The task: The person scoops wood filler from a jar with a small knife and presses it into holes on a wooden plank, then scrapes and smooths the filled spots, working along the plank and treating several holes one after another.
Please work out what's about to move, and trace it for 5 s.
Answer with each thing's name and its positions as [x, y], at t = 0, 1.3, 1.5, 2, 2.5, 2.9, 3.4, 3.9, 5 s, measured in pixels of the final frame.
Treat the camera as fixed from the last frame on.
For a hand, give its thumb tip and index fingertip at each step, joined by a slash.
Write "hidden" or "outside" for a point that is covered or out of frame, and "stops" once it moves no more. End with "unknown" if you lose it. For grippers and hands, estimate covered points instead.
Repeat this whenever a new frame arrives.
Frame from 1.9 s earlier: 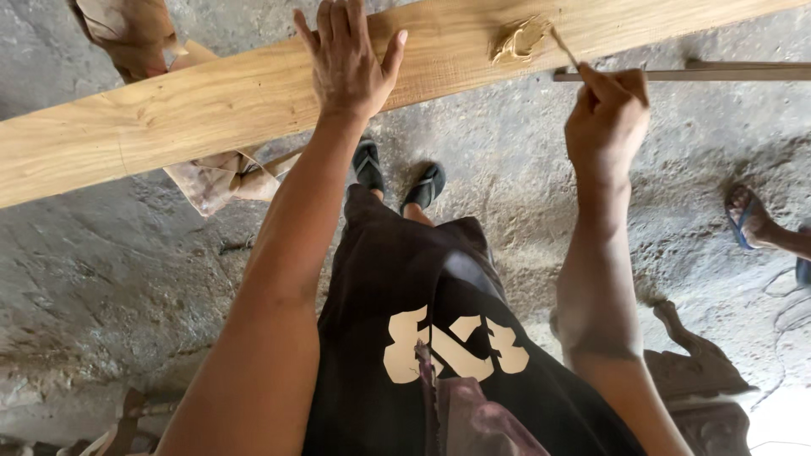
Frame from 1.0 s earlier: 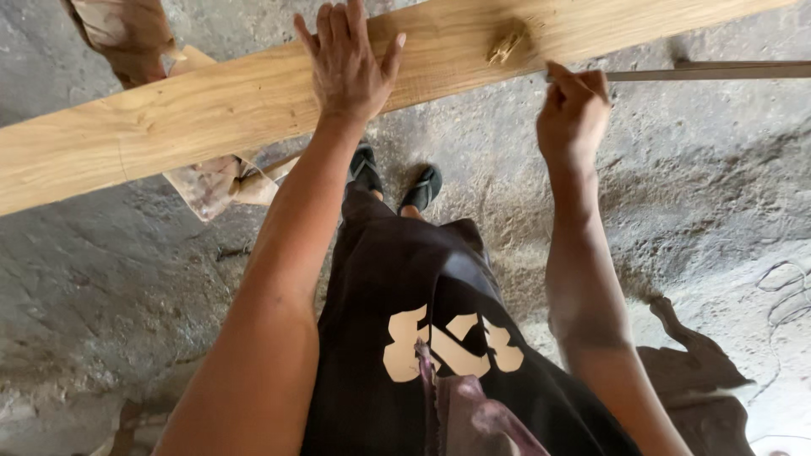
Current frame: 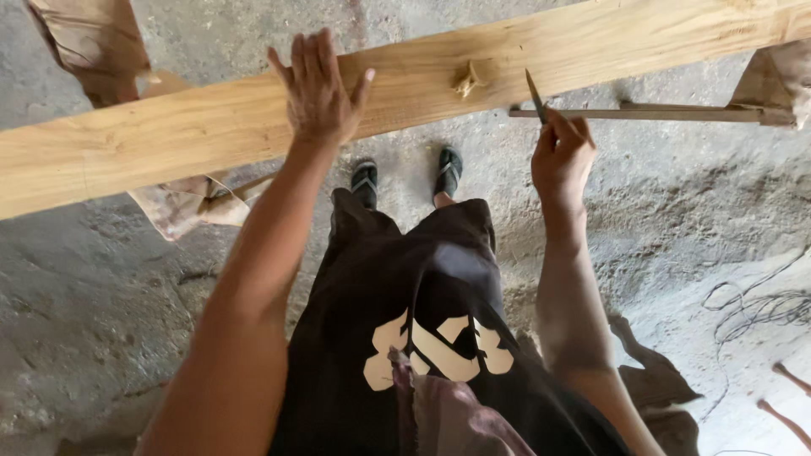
small pointed knife: [541, 110] [535, 57] [539, 31] [541, 33] [507, 61] [504, 91] [556, 78] [619, 35] [623, 36]
left hand: [373, 65]/[321, 21] [394, 37]/[331, 19] [395, 34]/[332, 17] [398, 35]/[338, 18] [395, 36]/[333, 19] [398, 33]/[336, 17] [408, 30]/[339, 12] [392, 43]/[332, 24] [393, 38]/[334, 19]
right hand: [549, 121]/[544, 109] [556, 63]/[538, 67] [567, 36]/[548, 27] [561, 33]/[544, 29] [536, 72]/[519, 55] [534, 90]/[516, 88] [576, 85]/[560, 80] [636, 53]/[627, 35] [623, 53]/[614, 37]

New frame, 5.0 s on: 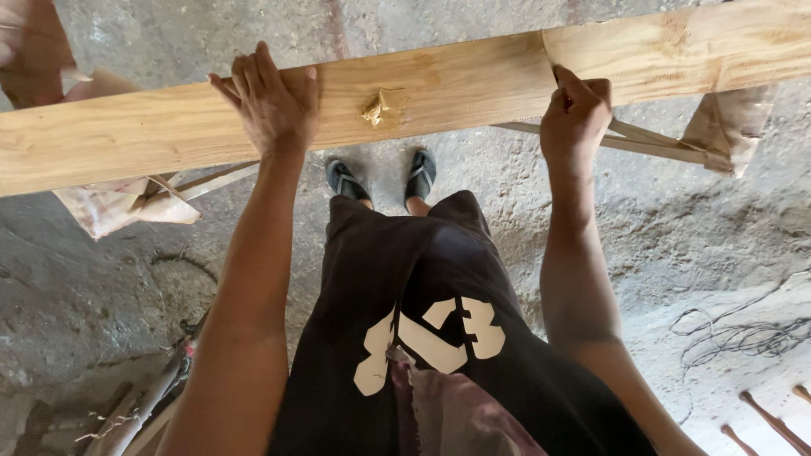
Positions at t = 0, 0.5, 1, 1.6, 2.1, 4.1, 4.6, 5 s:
small pointed knife: [554, 67] [565, 69] [548, 98] [556, 102] [543, 110] [416, 112] [409, 109] [408, 96]
left hand: [314, 55]/[256, 31] [303, 57]/[255, 32] [302, 56]/[249, 33] [297, 59]/[246, 39] [301, 56]/[246, 36] [320, 42]/[259, 19] [324, 44]/[266, 24] unknown
right hand: [553, 83]/[545, 67] [576, 82]/[563, 68] [573, 102]/[556, 87] [567, 121]/[555, 110] [542, 129]/[531, 123] [436, 128]/[417, 114] [439, 113]/[421, 104] [442, 91]/[423, 91]

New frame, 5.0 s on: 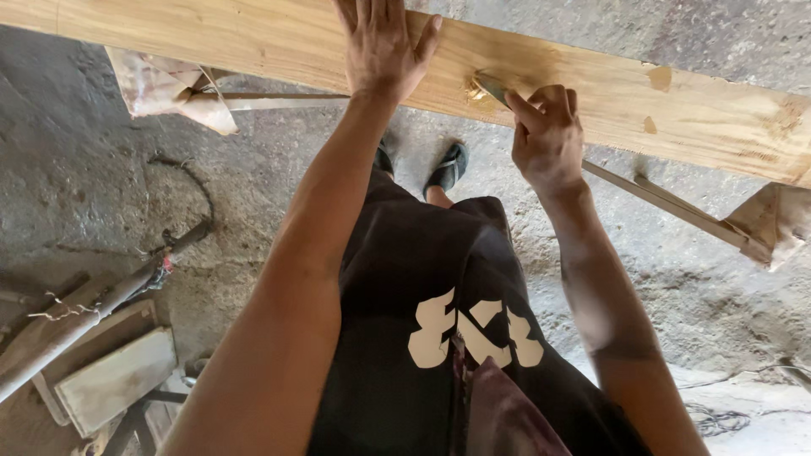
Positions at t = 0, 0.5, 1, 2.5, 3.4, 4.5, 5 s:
small pointed knife: [501, 95] [495, 99] [489, 110] outside outside [385, 65] outside
right hand: [536, 103]/[517, 96] [528, 116]/[513, 100] [511, 133]/[496, 114] outside outside [411, 68]/[398, 59] outside

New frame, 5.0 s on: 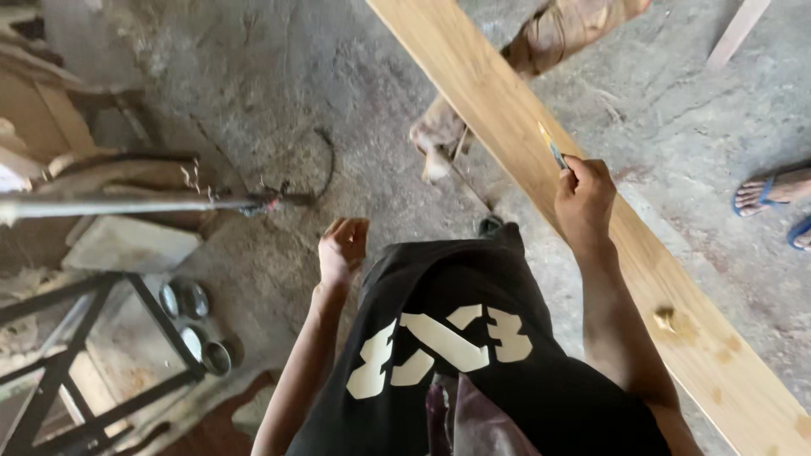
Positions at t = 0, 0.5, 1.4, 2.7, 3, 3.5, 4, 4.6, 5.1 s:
small pointed knife: [558, 155] [596, 195] [550, 212] [554, 222] [555, 217] [605, 262] [611, 250] [524, 229] [525, 234]
left hand: [365, 225]/[362, 225] [443, 78]/[452, 48] [494, 88]/[501, 44] [497, 82]/[503, 37] [499, 84]/[504, 38] [494, 82]/[502, 39] stops
right hand: [569, 171]/[567, 158] [593, 214]/[597, 200] [543, 231]/[551, 212] [549, 232]/[550, 217] [552, 228]/[557, 219] [599, 276]/[607, 261] [615, 268]/[616, 253] [520, 255]/[531, 240] [505, 245]/[513, 232]

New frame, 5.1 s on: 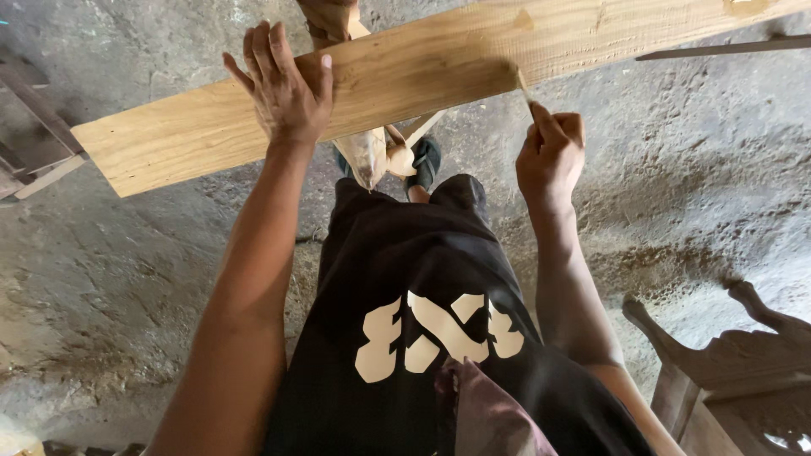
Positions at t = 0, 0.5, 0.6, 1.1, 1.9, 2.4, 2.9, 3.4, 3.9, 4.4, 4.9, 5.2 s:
small pointed knife: [526, 95] [533, 107] [518, 101] [532, 95] [644, 60] [411, 154] [361, 122] [352, 133] [337, 144] [354, 137] [354, 143] [359, 135]
left hand: [325, 54]/[278, 18] [322, 54]/[275, 20] [322, 54]/[273, 19] [323, 49]/[275, 14] [332, 36]/outside [271, 191]/[260, 193] [170, 180]/[152, 164] [203, 187]/[182, 166] [253, 169]/[230, 133] [251, 177]/[232, 138] stops
right hand: [524, 124]/[516, 108] [531, 130]/[523, 127] [529, 128]/[520, 116] [544, 115]/[530, 111] [647, 82]/[634, 76] [424, 174]/[419, 161] [369, 145]/[365, 131] [353, 135]/[351, 134] [360, 149]/[355, 160] [365, 161]/[358, 160] [358, 153]/[354, 159] [371, 142]/[360, 140]

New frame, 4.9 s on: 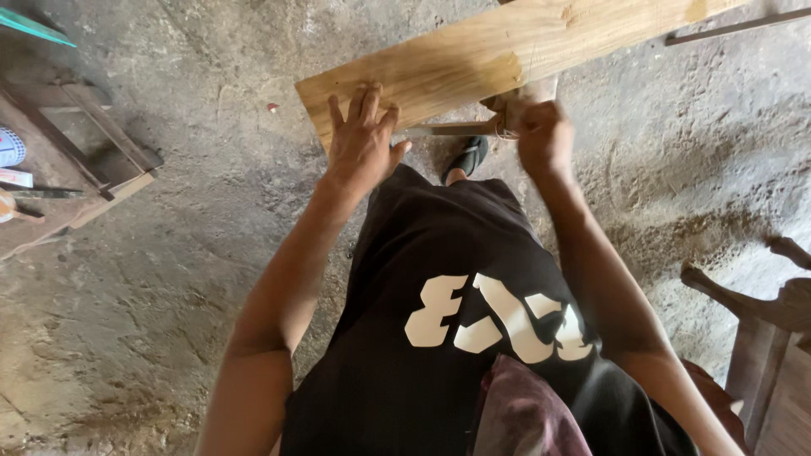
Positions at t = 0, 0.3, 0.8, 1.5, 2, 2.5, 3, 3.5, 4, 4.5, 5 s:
small pointed knife: [516, 101] [518, 95] [509, 76] [518, 104] [539, 91] [520, 107] [547, 121] [588, 93] [595, 79] [599, 66] [633, 25]
left hand: [408, 146]/[392, 109] [408, 147]/[394, 109] [409, 146]/[393, 109] [406, 150]/[390, 118] [406, 152]/[389, 117] [404, 155]/[390, 107] [402, 122]/[350, 67] [379, 136]/[332, 75] [378, 141]/[320, 76] [389, 141]/[344, 95] [387, 142]/[348, 88]
right hand: [520, 110]/[513, 118] [530, 99]/[517, 100] [515, 84]/[508, 65] [522, 117]/[510, 119] [550, 98]/[543, 88] [537, 127]/[530, 110] [561, 134]/[553, 119] [599, 109]/[594, 92] [604, 94]/[602, 75] [611, 82]/[607, 63] [645, 45]/[642, 25]

